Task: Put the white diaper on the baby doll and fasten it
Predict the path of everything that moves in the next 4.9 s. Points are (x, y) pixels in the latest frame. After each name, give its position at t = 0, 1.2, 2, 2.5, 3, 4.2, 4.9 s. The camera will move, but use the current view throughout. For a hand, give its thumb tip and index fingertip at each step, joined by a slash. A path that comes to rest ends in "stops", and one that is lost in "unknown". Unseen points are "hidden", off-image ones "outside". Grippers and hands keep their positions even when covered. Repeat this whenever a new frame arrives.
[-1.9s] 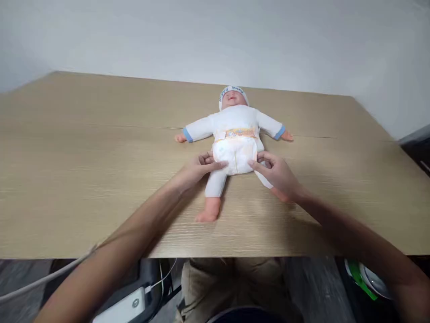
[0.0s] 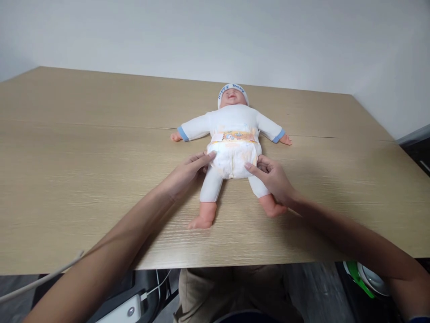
left hand: (221, 152)/(213, 167) (236, 172)/(224, 176) (235, 180)/(231, 162) (226, 180)/(225, 172) (226, 168)/(227, 165) (220, 125)/(214, 132) (205, 121)/(201, 129)
right hand: (244, 164)/(251, 171) (236, 172)/(243, 176) (238, 178)/(246, 173) (240, 178)/(247, 174) (251, 160)/(251, 168) (245, 125)/(250, 133) (258, 121)/(262, 139)

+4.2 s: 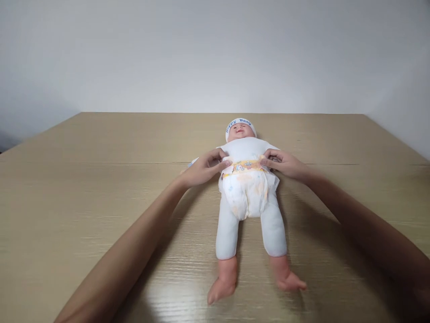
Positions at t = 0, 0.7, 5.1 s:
baby doll in white outfit: (245, 166) (245, 166) outside
white diaper with orange print: (247, 188) (247, 188) outside
left hand: (232, 162)/(225, 167) (216, 155)/(213, 161) unknown
right hand: (258, 161)/(262, 166) (270, 153)/(275, 169) unknown

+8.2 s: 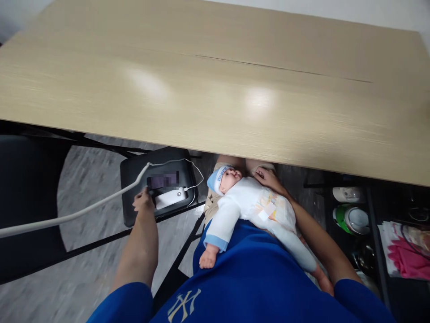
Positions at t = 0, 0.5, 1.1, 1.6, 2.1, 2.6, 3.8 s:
dark smartphone: (163, 180) (163, 180) (163, 176) (164, 171) stops
left hand: (153, 187)/(148, 190) (161, 181)/(154, 187) unknown

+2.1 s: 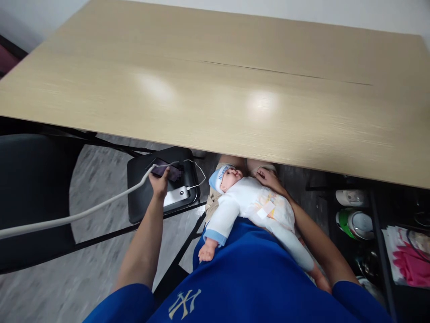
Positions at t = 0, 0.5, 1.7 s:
left hand: (169, 165)/(158, 164) (169, 163)/(159, 163) (179, 171)/(161, 166)

